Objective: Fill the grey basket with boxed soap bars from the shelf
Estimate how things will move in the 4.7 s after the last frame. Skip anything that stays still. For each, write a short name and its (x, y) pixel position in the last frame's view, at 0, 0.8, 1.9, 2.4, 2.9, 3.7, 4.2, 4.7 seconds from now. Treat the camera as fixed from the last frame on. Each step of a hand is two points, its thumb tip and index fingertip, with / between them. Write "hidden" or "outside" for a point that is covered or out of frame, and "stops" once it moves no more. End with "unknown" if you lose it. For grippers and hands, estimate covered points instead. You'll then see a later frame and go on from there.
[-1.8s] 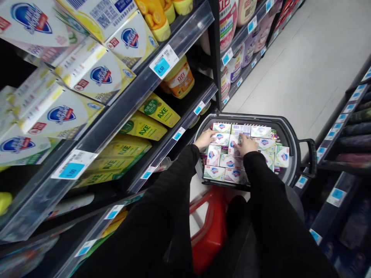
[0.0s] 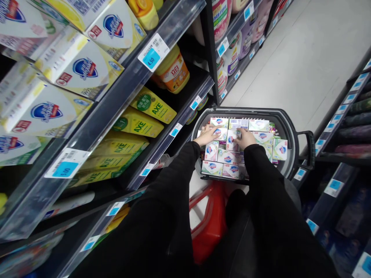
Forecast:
white Safeguard soap box: (14, 15) (14, 15) (14, 15) (14, 15) outside (164, 130) (198, 138) (200, 138)
left hand: (219, 135)/(220, 127) (213, 151)/(205, 137) (211, 177)/(208, 160) (197, 154)/(195, 141) (20, 35)/outside (159, 138)/(167, 135) (195, 139)/(194, 143) (198, 142)/(197, 136)
right hand: (235, 139)/(236, 129) (235, 137)/(240, 129) (240, 176)/(245, 163) (237, 147)/(243, 138) (233, 143)/(236, 137) (236, 143)/(240, 136) (235, 144)/(237, 138) (233, 147)/(238, 136)

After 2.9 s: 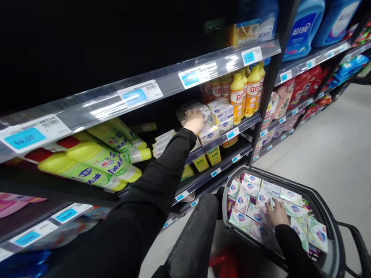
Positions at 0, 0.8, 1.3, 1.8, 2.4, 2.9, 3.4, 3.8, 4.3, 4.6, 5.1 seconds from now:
white Safeguard soap box: (200, 114) (232, 168) (235, 184) stops
left hand: (203, 123)/(200, 113) (230, 172)/(230, 172) (233, 184)/(230, 187) (234, 188)/(233, 182) (234, 188)/(233, 178) (254, 185)/(258, 181) (261, 192)/(264, 183) (268, 195)/(271, 188) (260, 186)/(261, 179) (239, 204)/(235, 197) (244, 210)/(241, 203)
right hand: (267, 202)/(270, 197) (270, 202)/(274, 198) (269, 203)/(271, 199) (267, 206)/(271, 197) (267, 207)/(271, 198) (272, 196)/(273, 190) (269, 207)/(276, 208) (265, 219)/(272, 220) (269, 214)/(277, 220) (276, 240)/(283, 230) (273, 214)/(278, 217)

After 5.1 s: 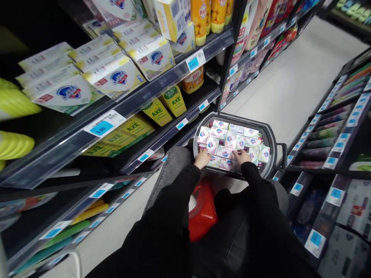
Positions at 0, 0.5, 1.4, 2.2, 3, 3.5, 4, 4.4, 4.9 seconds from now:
white and yellow Safeguard soap box: (173, 17) (173, 17) outside (221, 121) (220, 123) (220, 123) (217, 125) (221, 125) (223, 127)
left hand: (211, 155)/(208, 150) (209, 156)/(203, 147) (177, 14)/(164, 4) (215, 117)/(218, 114) (214, 119)/(217, 118) (215, 120)/(217, 117) (216, 122)/(217, 118) (226, 120)/(221, 123) (232, 124)/(221, 123)
right hand: (234, 152)/(237, 152) (236, 151)/(236, 153) (241, 143)/(239, 143) (241, 138)/(239, 139) (237, 140)/(236, 140) (236, 141)/(236, 140) (237, 142)/(236, 141) (237, 142)/(237, 141) (241, 141)/(241, 141)

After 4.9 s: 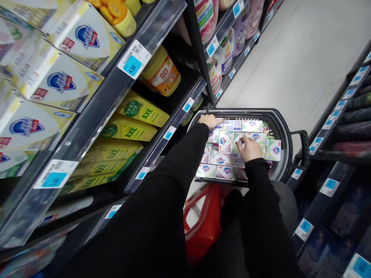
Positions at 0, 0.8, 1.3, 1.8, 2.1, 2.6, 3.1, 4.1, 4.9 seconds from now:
left hand: (226, 120)/(214, 120) (224, 121)/(214, 123) (221, 121)/(216, 121) (221, 121)/(216, 121) (214, 120)/(212, 115) (205, 178)/(210, 165) (204, 175)/(209, 164) (206, 169)/(203, 156) (202, 161)/(199, 150)
right hand: (238, 143)/(239, 141) (234, 143)/(236, 140) (229, 140)/(230, 130) (228, 139)/(228, 132) (228, 138)/(232, 129) (228, 144)/(234, 130) (235, 183)/(239, 163) (216, 115)/(217, 119) (211, 121)/(216, 120)

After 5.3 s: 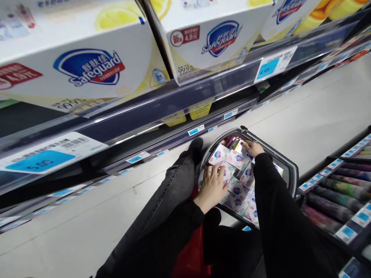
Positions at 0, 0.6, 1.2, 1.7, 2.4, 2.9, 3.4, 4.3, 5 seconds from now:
white and yellow Safeguard soap box: (241, 147) (242, 147) (245, 148) (244, 146) (245, 148) (245, 148) (243, 147) (235, 149) (234, 150)
left hand: (227, 182)/(225, 168) (227, 182)/(225, 168) (231, 184)/(229, 172) (231, 184)/(229, 175) stops
right hand: (241, 143)/(242, 142) (242, 142)/(243, 144) (245, 141)/(245, 142) (246, 141)/(246, 143) (258, 152)/(257, 151) (259, 154)/(255, 151) (245, 141)/(245, 143) (240, 144)/(237, 147) (239, 143)/(237, 144)

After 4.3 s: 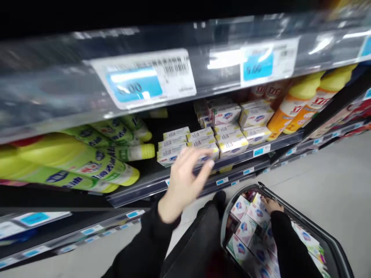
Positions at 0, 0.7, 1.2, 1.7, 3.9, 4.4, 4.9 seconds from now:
white and green Safeguard soap box: (226, 114) (233, 113) (295, 178) (273, 188) (269, 193) stops
left hand: (210, 162)/(214, 155) (226, 120)/(226, 107) (272, 177)/(277, 168) (264, 191)/(265, 185) (266, 188)/(261, 191) (267, 188)/(262, 190) (264, 187)/(259, 189)
right hand: (263, 197)/(262, 201) (262, 196)/(261, 198) (261, 195)/(261, 198) (261, 194)/(261, 197) (275, 198)/(272, 202) (276, 209)/(270, 202) (276, 204)/(270, 202)

